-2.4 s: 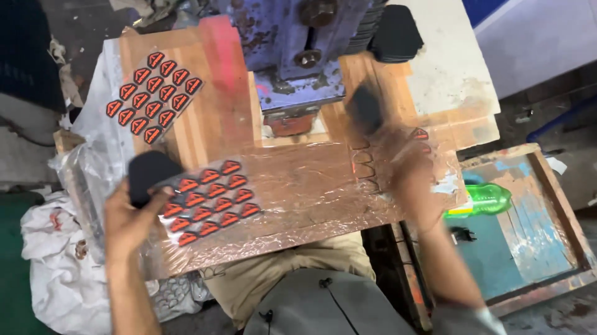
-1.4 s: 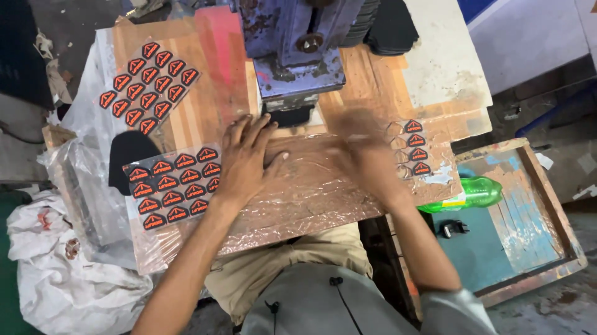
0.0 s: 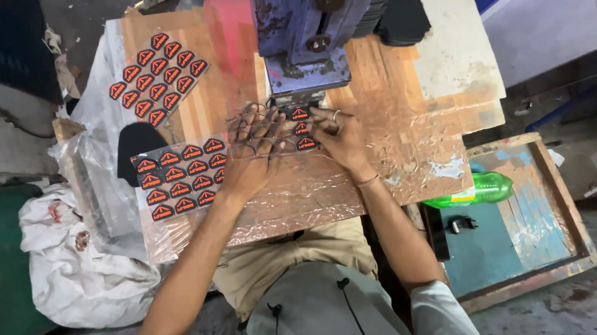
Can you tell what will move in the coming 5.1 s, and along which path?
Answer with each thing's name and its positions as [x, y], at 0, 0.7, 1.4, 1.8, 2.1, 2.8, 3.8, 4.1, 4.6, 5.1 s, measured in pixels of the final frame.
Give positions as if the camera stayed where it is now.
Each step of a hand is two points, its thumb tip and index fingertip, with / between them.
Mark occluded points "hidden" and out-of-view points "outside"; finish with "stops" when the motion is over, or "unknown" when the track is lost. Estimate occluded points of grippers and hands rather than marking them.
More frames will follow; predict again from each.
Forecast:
clear sheet with many orange logo labels: [182, 179] [186, 184] [295, 179] [261, 289] [377, 164] [392, 162] [399, 158] [399, 158] [399, 158] [442, 171]
mostly empty clear sheet with a few logo labels: [272, 130] [269, 128] [269, 128] [269, 128] [269, 128] [275, 137] [198, 200] [172, 177] stops
black fabric patch: [140, 152] [140, 155] [253, 147] [260, 152] [165, 174] hidden hidden hidden hidden hidden
black fabric patch: [295, 109] [295, 109] [295, 109] [295, 109] [295, 109] [289, 104] [203, 150] [191, 131] stops
black fabric patch: hidden hidden hidden hidden hidden hidden [380, 96] [302, 122] [295, 108] [291, 105]
left hand: [280, 146]/[281, 116] [233, 154]/[220, 136] [253, 154]/[253, 141] [262, 144]/[258, 142] [162, 183]/[118, 149] [290, 109]/[262, 57] [207, 176]/[192, 137] [210, 147]/[172, 98] [288, 143]/[276, 108] [283, 143]/[277, 112]
right hand: [311, 129]/[312, 110] [331, 154]/[330, 139] [310, 163]/[311, 149] [303, 289]/[295, 290] [400, 149]/[410, 132] [420, 137]/[434, 120] [401, 143]/[403, 133] [309, 183]/[315, 141] [307, 141]/[310, 111] [463, 175]/[469, 179]

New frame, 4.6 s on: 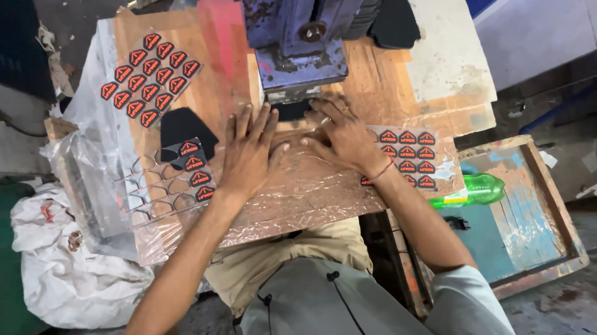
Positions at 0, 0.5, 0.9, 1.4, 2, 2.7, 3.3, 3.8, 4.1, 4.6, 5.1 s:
clear sheet with many orange logo labels: [399, 158] [441, 169] [320, 133] [322, 107] [324, 103] [322, 102] [322, 102] [322, 102] [322, 102] [317, 109] [246, 184]
mostly empty clear sheet with a few logo labels: [166, 183] [166, 183] [166, 183] [166, 183] [166, 183] [129, 223] [249, 210] [359, 160] [367, 152] [402, 152] [402, 152]
black fabric patch: [188, 136] [188, 136] [188, 136] [188, 136] [188, 136] [127, 181] [258, 157] [164, 185] hidden hidden hidden
black fabric patch: [292, 110] [288, 107] [288, 108] [288, 108] [288, 108] [288, 108] [288, 108] [288, 108] [288, 108] [276, 103] [199, 166]
left hand: [286, 145]/[273, 109] [281, 145]/[274, 114] [281, 151]/[277, 114] [284, 144]/[275, 115] [291, 145]/[283, 113] [139, 195]/[113, 194] [269, 156]/[263, 151] [168, 184]/[125, 154] [113, 192]/[91, 189] [286, 108]/[256, 63] [212, 178]/[188, 150]
right hand: [304, 142]/[307, 112] [461, 173]/[468, 177] [349, 130]/[349, 113] [349, 104]/[351, 89] [351, 100]/[354, 83] [370, 171]/[370, 163] [276, 192]/[274, 184] [404, 131]/[402, 127] [412, 125]/[416, 111] [432, 114]/[449, 96] [414, 51]/[414, 38]

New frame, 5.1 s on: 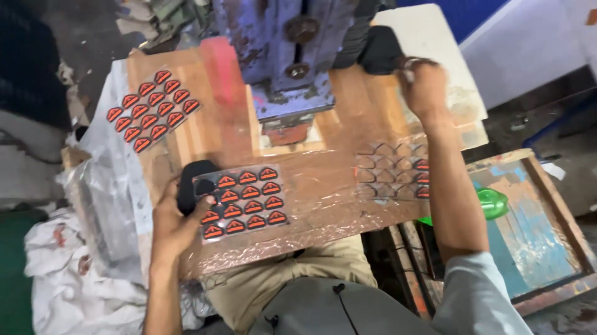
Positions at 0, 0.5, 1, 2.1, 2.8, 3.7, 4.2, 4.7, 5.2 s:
clear sheet with many orange logo labels: [242, 202] [171, 197] [171, 197] [171, 197] [171, 197] [171, 197] [167, 219] [270, 185] [342, 202]
mostly empty clear sheet with a few logo labels: [394, 171] [394, 171] [394, 171] [253, 160] [265, 135] [264, 132] [256, 134] stops
black fabric patch: [199, 186] [133, 189] [133, 189] [133, 189] [133, 189] [133, 189] [119, 215] [226, 173] [218, 186]
black fabric patch: [381, 50] [284, 133] [286, 126] stops
left hand: [210, 197]/[189, 172] [258, 162]/[233, 125] [285, 164]/[272, 130] [282, 169]/[272, 134] [275, 155]/[271, 135] [275, 157]/[274, 130] [138, 221]/[124, 202] [245, 192]/[225, 158] [226, 197]/[193, 155]
right hand: [399, 74]/[398, 63] [295, 182]/[301, 137] [301, 165]/[302, 129] [290, 160]/[283, 147] [303, 142]/[308, 128] [302, 142]/[304, 126] [339, 186]/[337, 179] [289, 184]/[288, 173] [365, 191]/[367, 185]

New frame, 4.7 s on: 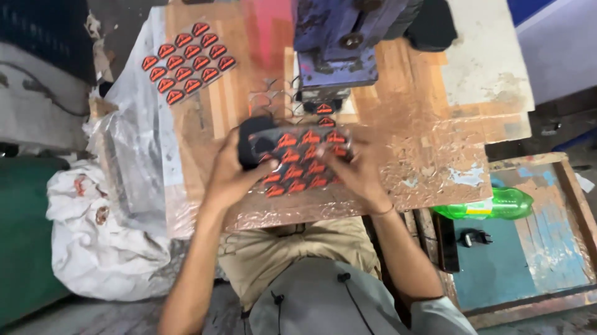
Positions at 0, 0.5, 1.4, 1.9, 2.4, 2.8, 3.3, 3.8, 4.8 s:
clear sheet with many orange logo labels: [298, 162] [371, 189] [427, 141] [434, 144] [434, 144] [434, 144] [434, 144] [434, 144] [351, 108]
mostly empty clear sheet with a few logo labels: [291, 104] [291, 104] [295, 101] [279, 118] [227, 162] [188, 154] stops
black fabric patch: [258, 142] [247, 155] hidden hidden hidden hidden hidden hidden hidden
black fabric patch: [322, 106] [322, 106] [313, 91] [284, 77] [231, 131] [205, 126] stops
black fabric patch: hidden hidden hidden [435, 29] [477, 64] [325, 100] [323, 94] stops
left hand: [273, 164]/[259, 127] [253, 167]/[226, 120] [319, 97]/[300, 51] [293, 114]/[280, 74] [229, 154]/[217, 115] [276, 125]/[254, 76] [314, 132]/[307, 101] [313, 133]/[308, 101] [308, 136]/[311, 105]
right hand: [316, 163]/[315, 153] [394, 182]/[397, 176] [452, 131]/[472, 117] [440, 63]/[439, 42] [473, 101]/[481, 86] [324, 151]/[338, 110] [332, 134]/[341, 93] [332, 131]/[339, 98] [375, 114]/[378, 99]

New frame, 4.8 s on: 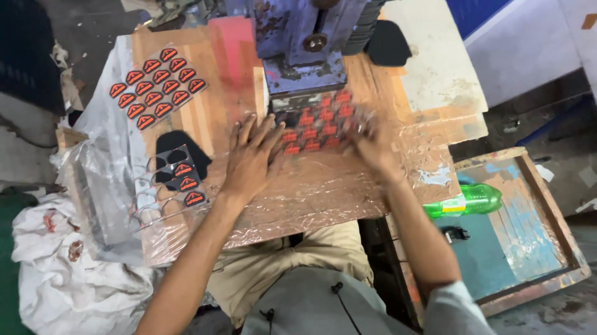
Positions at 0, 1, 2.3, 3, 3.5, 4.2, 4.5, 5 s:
clear sheet with many orange logo labels: [317, 123] [321, 99] [306, 96] [306, 96] [306, 96] [273, 156] [200, 176] [177, 163]
mostly empty clear sheet with a few logo labels: [164, 187] [164, 187] [265, 190] [334, 177] [377, 157] [395, 141] stops
black fabric patch: [181, 158] [181, 158] [269, 157] [177, 189] hidden hidden hidden hidden
black fabric patch: [291, 118] [291, 118] [291, 118] [291, 118] [291, 118] [231, 155] [153, 177] [137, 175]
black fabric patch: hidden hidden hidden hidden hidden [382, 31] [385, 86] [292, 110]
small stack of black fabric patches: [388, 44] [388, 44] [388, 44] [388, 44] [388, 44] [383, 30] [387, 52] [387, 52]
left hand: [281, 154]/[281, 124] [284, 147]/[284, 121] [269, 159]/[269, 153] [166, 177]/[150, 159] [213, 132]/[187, 107] [247, 165]/[231, 131] [170, 186]/[156, 179] [288, 139]/[271, 103]
right hand: [343, 125]/[344, 110] [347, 97]/[349, 85] [285, 174]/[284, 157] [379, 160]/[376, 158] [416, 144]/[412, 139] [395, 59]/[394, 38] [397, 116]/[398, 110] [304, 144]/[309, 108]

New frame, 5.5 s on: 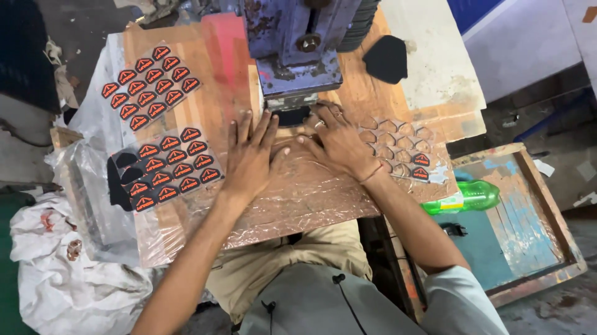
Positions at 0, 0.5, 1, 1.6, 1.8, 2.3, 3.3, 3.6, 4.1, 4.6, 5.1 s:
clear sheet with many orange logo labels: [166, 168] [166, 168] [166, 168] [166, 168] [166, 168] [166, 168] [166, 168] [166, 168] [171, 168] [270, 183] [317, 176]
mostly empty clear sheet with a few logo labels: [396, 149] [392, 145] [282, 148] [264, 111] [276, 112] [264, 105] [261, 105] [260, 104] [255, 106] stops
black fabric patch: [124, 180] [124, 180] [124, 180] [124, 180] [124, 180] [124, 180] [124, 180] [124, 180] [127, 176] [226, 183] [255, 152]
left hand: [287, 151]/[273, 118] [283, 147]/[275, 115] [283, 146]/[277, 115] [286, 149]/[279, 122] [292, 157]/[288, 137] [279, 152]/[269, 125] [287, 146]/[276, 114] [288, 147]/[277, 113] [153, 181]/[107, 169] [247, 199]/[230, 171] [266, 192]/[240, 131]
right hand: [300, 140]/[305, 121] [380, 160]/[405, 134] [327, 156]/[323, 146] [310, 123]/[309, 109] [320, 121]/[323, 105] [311, 105]/[310, 97] [302, 117]/[304, 110] [303, 117]/[305, 110] [339, 165]/[339, 156] [292, 194]/[284, 167] [337, 188]/[335, 186]

